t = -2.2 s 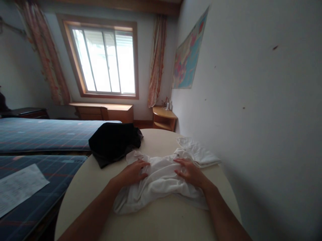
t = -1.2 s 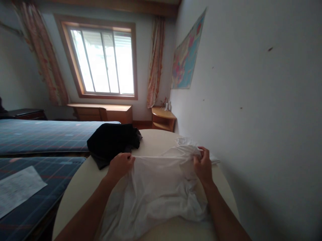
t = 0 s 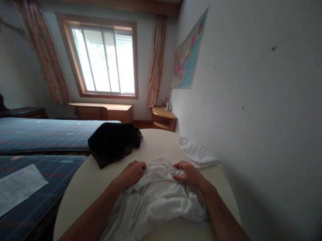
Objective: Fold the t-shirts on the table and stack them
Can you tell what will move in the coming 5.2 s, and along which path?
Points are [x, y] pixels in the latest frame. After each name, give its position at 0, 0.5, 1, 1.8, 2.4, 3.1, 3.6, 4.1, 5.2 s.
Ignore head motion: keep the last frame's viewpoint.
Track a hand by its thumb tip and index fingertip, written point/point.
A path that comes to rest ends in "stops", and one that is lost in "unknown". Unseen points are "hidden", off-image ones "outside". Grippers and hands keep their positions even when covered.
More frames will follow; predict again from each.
white t-shirt: [158, 197] [159, 194] [158, 194] [159, 193] [159, 206] [162, 180] [162, 183] [163, 185] [158, 178]
left hand: [140, 173]/[146, 171] [136, 162]/[139, 160] [141, 161]/[143, 158] [140, 155]/[138, 157] [136, 176]/[136, 176] [144, 129]/[143, 130] [154, 156]/[153, 149] [153, 163]/[152, 156] [136, 172]/[135, 164]
right hand: [175, 176]/[173, 168] [187, 156]/[185, 153] [184, 156]/[183, 157] [187, 155]/[188, 157] [184, 181]/[183, 181] [188, 136]/[187, 135] [173, 154]/[174, 150] [181, 148]/[181, 150] [174, 170]/[173, 164]

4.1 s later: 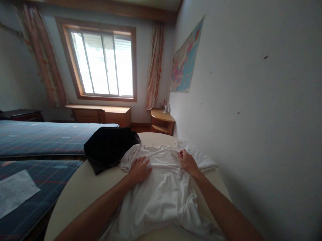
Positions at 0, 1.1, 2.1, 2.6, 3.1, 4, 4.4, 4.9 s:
white t-shirt: [160, 191] [155, 184] [160, 179] [161, 173] [162, 172] [160, 172] [163, 169] [160, 170]
left hand: [150, 168]/[149, 160] [133, 178]/[132, 169] [129, 169]/[128, 171] [132, 163]/[129, 156] [124, 157]/[121, 154] [127, 167]/[124, 167] [133, 170]/[127, 151] [127, 165]/[125, 154]
right hand: [178, 153]/[179, 154] [171, 176]/[170, 169] [193, 167]/[193, 167] [190, 168]/[191, 156] [200, 165]/[200, 161] [196, 178]/[196, 180] [199, 167]/[198, 163] [199, 168]/[198, 165]

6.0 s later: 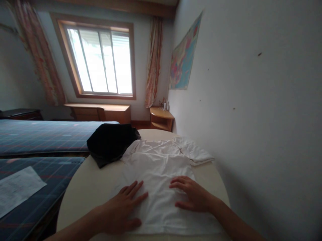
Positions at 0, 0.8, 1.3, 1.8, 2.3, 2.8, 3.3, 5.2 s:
white t-shirt: [158, 184] [157, 186] [159, 185] [156, 188] [154, 185] [152, 179] [149, 177] [162, 180]
left hand: [137, 222]/[149, 194] [141, 217]/[149, 191] [146, 193]/[152, 177] [145, 198]/[145, 179] [145, 161]/[144, 155] [133, 147]/[134, 146] [129, 139]/[133, 140] [159, 161]/[159, 152]
right hand: [176, 206]/[169, 189] [173, 210]/[168, 185] [169, 193]/[167, 174] [165, 203]/[165, 180] [163, 180]/[167, 170] [165, 150]/[167, 146] [171, 144]/[171, 146] [194, 147]/[198, 138]

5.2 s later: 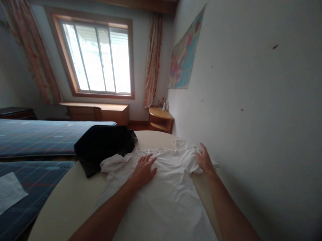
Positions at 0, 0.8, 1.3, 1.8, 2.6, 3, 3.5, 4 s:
white t-shirt: [160, 191] [160, 193] [160, 194] [155, 191] [157, 194] [157, 195] [158, 200] [157, 201]
left hand: [156, 169]/[157, 158] [160, 175]/[162, 162] [160, 176]/[160, 161] [158, 173]/[159, 163] [158, 173]/[163, 164] [159, 176]/[165, 168] [157, 175]/[165, 167] [163, 181]/[167, 170]
right hand: [196, 152]/[200, 142] [180, 166]/[175, 164] [187, 175]/[184, 175] [160, 154]/[161, 150] [182, 166]/[183, 164] [188, 168]/[186, 168] [190, 173]/[184, 170] [187, 170]/[187, 170]

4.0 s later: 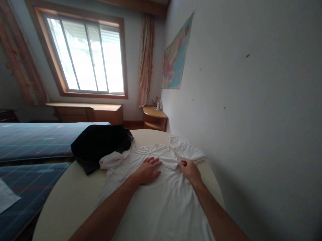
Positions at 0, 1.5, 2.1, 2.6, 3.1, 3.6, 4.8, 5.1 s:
white t-shirt: [155, 191] [147, 193] [148, 195] [144, 195] [148, 188] [152, 181] [146, 196] [148, 197]
left hand: [160, 173]/[163, 163] [155, 160]/[158, 155] [153, 152]/[156, 155] [151, 162]/[152, 156] [154, 154]/[154, 148] [149, 146]/[149, 142] [157, 166]/[156, 160] [156, 168]/[156, 160]
right hand: [180, 162]/[180, 163] [161, 180]/[155, 170] [161, 183]/[158, 173] [155, 190]/[149, 175] [155, 178]/[156, 165] [164, 168]/[160, 165] outside/[170, 230] [171, 222]/[166, 213]

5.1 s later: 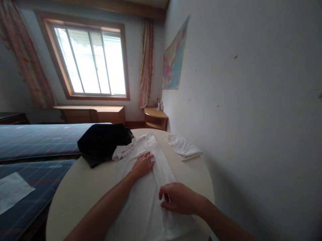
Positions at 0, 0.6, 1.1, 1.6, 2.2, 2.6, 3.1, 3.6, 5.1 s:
white t-shirt: [145, 186] [147, 185] [150, 186] [149, 181] [149, 180] [150, 180] [149, 180] [148, 179] [147, 175]
left hand: [153, 162]/[153, 155] [161, 176]/[160, 164] [167, 190]/[164, 173] [143, 165]/[142, 156] [120, 158]/[118, 157] [122, 149]/[118, 147] [113, 152]/[111, 147] [110, 157]/[112, 155] [122, 149]/[121, 146]
right hand: [163, 205]/[159, 198] [162, 177]/[158, 173] [163, 174]/[161, 167] [155, 152]/[157, 148] [157, 152]/[160, 147] [157, 152]/[160, 147] [157, 152]/[160, 147] [130, 157]/[132, 155] [129, 142]/[130, 147]

